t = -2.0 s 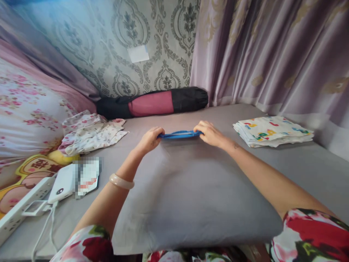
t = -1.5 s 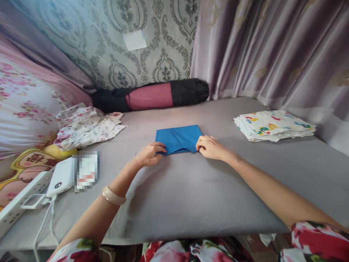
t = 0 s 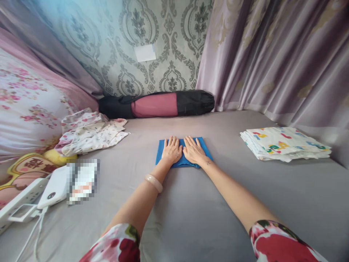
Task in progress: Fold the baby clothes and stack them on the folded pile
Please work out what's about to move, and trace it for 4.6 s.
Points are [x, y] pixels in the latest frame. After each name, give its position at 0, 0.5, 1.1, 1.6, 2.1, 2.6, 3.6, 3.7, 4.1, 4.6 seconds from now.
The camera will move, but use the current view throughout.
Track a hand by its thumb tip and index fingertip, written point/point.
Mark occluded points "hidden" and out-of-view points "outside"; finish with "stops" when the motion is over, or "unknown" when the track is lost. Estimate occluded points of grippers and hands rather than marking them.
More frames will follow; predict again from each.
left hand: [182, 146]/[178, 139] [181, 146]/[175, 139] [174, 146]/[168, 140] [170, 147]/[165, 141] [179, 152]/[170, 145] [179, 157]/[172, 148] [152, 154]/[152, 150] [148, 154]/[147, 152] [145, 153]/[144, 153] [143, 153]/[142, 153]
right hand: [185, 147]/[184, 138] [187, 146]/[188, 139] [193, 145]/[194, 139] [195, 146]/[198, 139] [191, 148]/[196, 141] [181, 154]/[183, 145] [174, 150]/[177, 142] [174, 149]/[176, 141] [161, 149]/[166, 141] [157, 148]/[160, 140]

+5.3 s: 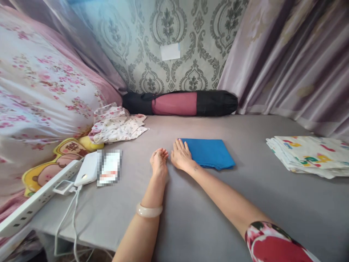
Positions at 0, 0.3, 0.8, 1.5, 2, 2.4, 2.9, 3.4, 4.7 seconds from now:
left hand: [164, 149]/[162, 148] [164, 149]/[162, 148] [173, 152]/[171, 146] [185, 154]/[187, 146] [189, 156]/[188, 148] [192, 159]/[188, 149] [192, 158]/[189, 149] [192, 159]/[188, 148] [191, 155]/[192, 150]
right hand: [173, 150]/[175, 142] [172, 153]/[173, 145] [178, 147]/[177, 139] [189, 144]/[192, 137] [193, 142]/[195, 137] [197, 145]/[199, 138] [211, 142]/[213, 137] [214, 146]/[217, 139] [194, 147]/[194, 139]

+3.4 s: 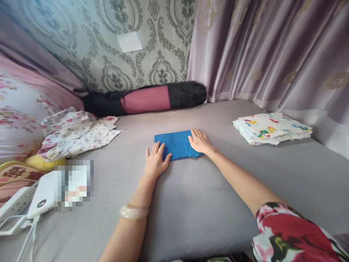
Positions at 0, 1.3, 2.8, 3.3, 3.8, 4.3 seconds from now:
left hand: [169, 154]/[165, 144] [168, 151]/[169, 145] [178, 149]/[175, 141] [154, 141]/[149, 142] [158, 144]/[155, 147] [160, 144]/[152, 146]
right hand: [190, 137]/[192, 130] [170, 142]/[171, 133] [181, 148]/[180, 139] [200, 132]/[197, 133] [196, 139]/[199, 142] [197, 139]/[203, 141]

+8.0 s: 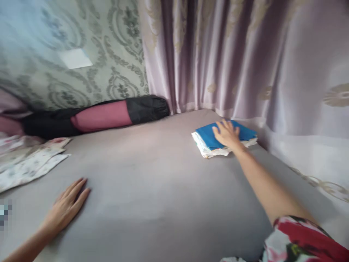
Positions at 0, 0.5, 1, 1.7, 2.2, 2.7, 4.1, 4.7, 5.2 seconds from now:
white printed baby shirt: [30, 164] [30, 164] [30, 164] [30, 164] [28, 161] [30, 160] [128, 172] [131, 170] [126, 159]

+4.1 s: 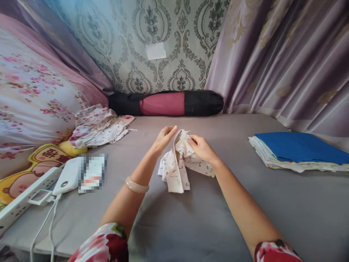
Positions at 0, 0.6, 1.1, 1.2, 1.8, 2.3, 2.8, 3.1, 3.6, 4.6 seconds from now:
white printed baby shirt: [181, 159] [182, 157] [182, 148] [181, 146] [192, 151] [201, 132] [194, 185] [187, 179] [186, 176] [184, 160]
left hand: [178, 128]/[177, 131] [184, 131]/[180, 134] [166, 122]/[162, 122] [164, 117]/[160, 119] [147, 116]/[145, 113] [160, 112]/[159, 113] [162, 125]/[163, 126] [168, 146]/[169, 148] [173, 142]/[173, 143] [164, 135]/[160, 141]
right hand: [187, 140]/[183, 141] [192, 138]/[188, 136] [209, 127]/[206, 128] [213, 122]/[209, 124] [262, 118]/[246, 117] [247, 109]/[237, 111] [231, 131]/[226, 133] [207, 150]/[205, 152] [201, 145]/[199, 146] [208, 132]/[208, 142]

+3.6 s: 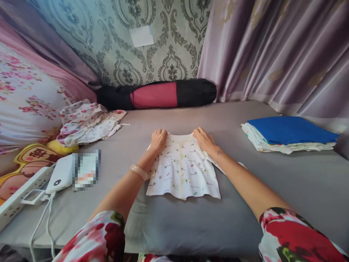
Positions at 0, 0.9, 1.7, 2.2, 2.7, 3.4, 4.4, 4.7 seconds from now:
white printed baby shirt: [182, 166] [179, 151] stops
left hand: [167, 135]/[167, 136] [157, 128]/[153, 134] [141, 143]/[139, 143] [129, 141]/[130, 138] [146, 138]/[147, 138] [155, 160]/[152, 167] [159, 156]/[160, 154] [175, 158]/[174, 147]
right hand: [194, 136]/[193, 136] [201, 122]/[202, 132] [228, 142]/[226, 144] [233, 138]/[231, 139] [216, 133]/[211, 134] [204, 165]/[213, 174] [201, 154]/[200, 158] [185, 157]/[185, 147]

